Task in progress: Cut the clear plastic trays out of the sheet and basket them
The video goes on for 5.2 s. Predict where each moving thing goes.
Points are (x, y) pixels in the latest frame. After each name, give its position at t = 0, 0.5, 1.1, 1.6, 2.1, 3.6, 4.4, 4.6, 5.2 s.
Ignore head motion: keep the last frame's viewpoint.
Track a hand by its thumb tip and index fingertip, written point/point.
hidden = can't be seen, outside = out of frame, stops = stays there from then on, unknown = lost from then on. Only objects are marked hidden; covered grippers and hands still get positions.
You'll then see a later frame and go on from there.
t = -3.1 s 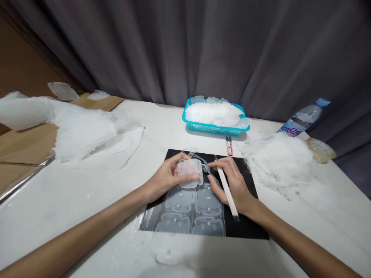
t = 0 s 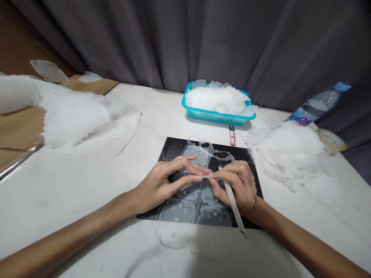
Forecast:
white craft knife: (232, 201) (299, 135) (317, 142) (216, 180) (213, 184) (211, 194) (221, 189) (217, 189) (238, 151)
clear plastic sheet of trays: (199, 193) (199, 193) (199, 193) (199, 193) (199, 193) (199, 193) (193, 194) (193, 192) (194, 176)
clear plastic tray: (204, 176) (255, 123) hidden hidden hidden hidden hidden hidden hidden
clear plastic tray: (196, 154) (196, 154) (196, 154) (196, 154) (196, 154) (196, 154) (184, 162) (183, 162) (188, 152)
left hand: (199, 178)/(202, 180) (190, 183)/(198, 153) (191, 185)/(195, 153) (187, 183)/(194, 157) (188, 183)/(194, 157) (189, 183)/(194, 155) (192, 169)/(184, 179) (191, 171)/(178, 183) (189, 167)/(180, 149)
right hand: (213, 177)/(211, 177) (272, 122)/(272, 125) (290, 118)/(284, 124) (197, 177)/(196, 178) (194, 177)/(192, 177) (193, 176)/(188, 172) (199, 178)/(190, 171) (202, 169)/(193, 167) (207, 151)/(202, 155)

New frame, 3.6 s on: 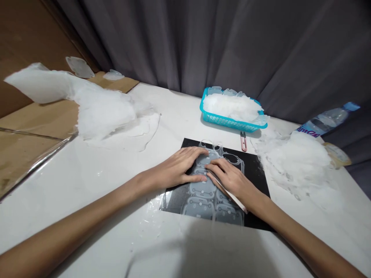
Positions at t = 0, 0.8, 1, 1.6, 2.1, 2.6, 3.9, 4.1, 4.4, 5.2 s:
white craft knife: (227, 192) (238, 188) (235, 188) (258, 155) (285, 162) (248, 183) (229, 182) (224, 182) (221, 188) (227, 177)
clear plastic sheet of trays: (214, 193) (214, 191) (214, 189) (217, 175) (219, 178) (217, 179) (213, 183) stops
clear plastic tray: (203, 164) (206, 162) (205, 163) (210, 156) (202, 158) (198, 154) (197, 160) (199, 156) stops
left hand: (208, 180)/(211, 155) (212, 167)/(202, 177) (211, 170)/(197, 179) (208, 166)/(200, 148) (206, 161)/(212, 158) (207, 153)/(201, 149) (210, 156)/(201, 156) (209, 166)/(206, 154) (209, 169)/(204, 160) (213, 165)/(204, 167)
right hand: (211, 174)/(206, 171) (218, 176)/(209, 169) (221, 169)/(212, 166) (229, 153)/(224, 156) (245, 159)/(231, 150) (225, 158)/(212, 149) (202, 176)/(219, 180) (206, 169)/(214, 176) (209, 170)/(216, 174) (209, 171)/(212, 167)

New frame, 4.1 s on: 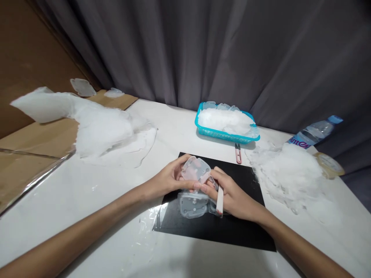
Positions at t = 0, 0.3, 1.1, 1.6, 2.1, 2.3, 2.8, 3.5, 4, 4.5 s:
white craft knife: (220, 199) (217, 206) (222, 194) (219, 196) (213, 195) (214, 186) (230, 189) (226, 192) stops
clear plastic tray: (195, 171) (195, 173) (196, 172) (194, 173) (193, 174) (191, 177) (195, 177) (194, 176) (195, 178) (196, 185)
left hand: (204, 184)/(201, 170) (204, 186)/(200, 176) (208, 182)/(200, 184) (206, 181)/(195, 187) (205, 184)/(196, 186) (203, 189)/(196, 189) (205, 175)/(198, 185) (208, 180)/(201, 177) (207, 179)/(200, 181) (206, 177)/(202, 182)
right hand: (202, 186)/(210, 193) (205, 187)/(212, 191) (204, 187)/(208, 183) (206, 181)/(210, 188) (212, 175)/(209, 178) (214, 173)/(209, 172) (207, 183)/(209, 186) (207, 180)/(211, 180) (209, 179)/(209, 177) (207, 182)/(207, 186)

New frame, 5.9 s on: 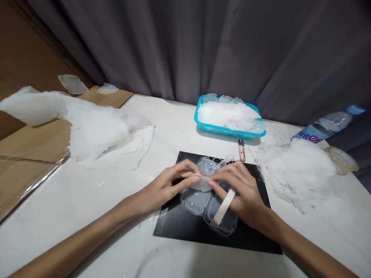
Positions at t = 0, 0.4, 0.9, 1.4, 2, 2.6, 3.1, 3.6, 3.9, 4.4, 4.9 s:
white craft knife: (224, 207) (221, 212) (220, 207) (224, 209) (226, 212) (250, 163) (220, 120) (273, 171) (258, 193) (258, 203) (254, 204)
clear plastic sheet of trays: (209, 199) (209, 199) (209, 199) (209, 199) (209, 199) (210, 191) (207, 189) (203, 191) (206, 188) (206, 191) (208, 191)
clear plastic tray: (201, 182) (201, 184) (203, 184) (204, 180) (207, 184) (240, 142) hidden hidden hidden hidden hidden
left hand: (198, 179)/(199, 179) (199, 188)/(202, 186) (198, 189)/(202, 188) (196, 184)/(200, 181) (198, 183)/(204, 183) (203, 193)/(211, 179) (197, 193)/(200, 180) (205, 194)/(200, 181) (212, 198)/(210, 163) (221, 206)/(221, 178) (220, 200)/(221, 178)
right hand: (212, 181)/(211, 182) (211, 183)/(209, 180) (213, 183)/(210, 179) (218, 182)/(216, 181) (219, 187)/(220, 186) (250, 139)/(253, 145) (220, 107)/(221, 111) (275, 157)/(242, 158) (236, 182)/(234, 183) (234, 195)/(232, 197) (231, 198)/(229, 199)

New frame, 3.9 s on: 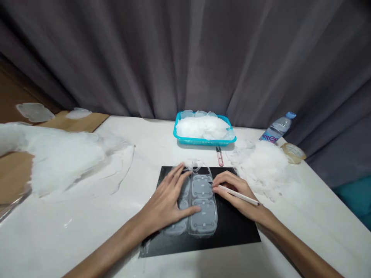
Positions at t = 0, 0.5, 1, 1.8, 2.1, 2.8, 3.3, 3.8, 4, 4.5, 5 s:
white craft knife: (235, 194) (236, 203) (233, 204) (234, 217) (234, 222) (232, 222) (239, 205) (229, 208) (239, 217) (234, 219) (235, 223)
clear plastic tray: (202, 186) (202, 186) (202, 186) (202, 186) (202, 186) (202, 186) (205, 189) (201, 190) (202, 194) (204, 190) (199, 196)
left hand: (198, 208)/(193, 174) (207, 214)/(204, 187) (205, 208)/(204, 188) (205, 209)/(204, 188) (205, 209)/(204, 189) (206, 210)/(203, 187) (207, 209)/(203, 180) (201, 196)/(200, 179) (196, 192)/(199, 191) (199, 194)/(200, 193) (202, 197)/(202, 200)
right hand: (216, 187)/(215, 189) (216, 201)/(215, 203) (214, 203)/(212, 205) (216, 207)/(209, 209) (216, 207)/(209, 210) (211, 205)/(204, 195) (217, 185)/(210, 182) (213, 201)/(202, 192) (217, 205)/(206, 193) (215, 196)/(210, 194) (215, 198)/(207, 193)

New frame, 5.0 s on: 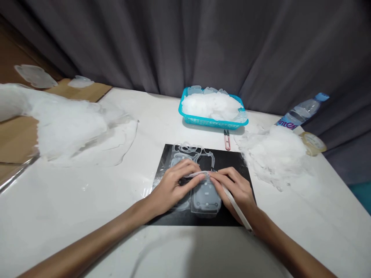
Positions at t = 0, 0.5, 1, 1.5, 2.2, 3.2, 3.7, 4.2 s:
white craft knife: (235, 205) (229, 197) (232, 172) (227, 160) (231, 182) (231, 165) (223, 164) (233, 162)
clear plastic sheet of trays: (191, 181) (191, 181) (197, 177) (196, 176) (198, 176) (196, 179) stops
clear plastic tray: (199, 174) (202, 170) (210, 160) (208, 162) (205, 161) (204, 168) (205, 165) (209, 171)
left hand: (202, 177)/(202, 180) (204, 172)/(205, 173) (205, 166)/(211, 148) (203, 163)/(201, 156) (198, 161)/(194, 157) (197, 163)/(200, 161) (200, 164)/(202, 161) (201, 166)/(198, 154)
right hand: (216, 180)/(207, 174) (214, 178)/(209, 171) (215, 162)/(217, 149) (211, 152)/(207, 155) (208, 164)/(204, 166) (209, 163)/(212, 162) (206, 162)/(204, 153) (206, 164)/(208, 167)

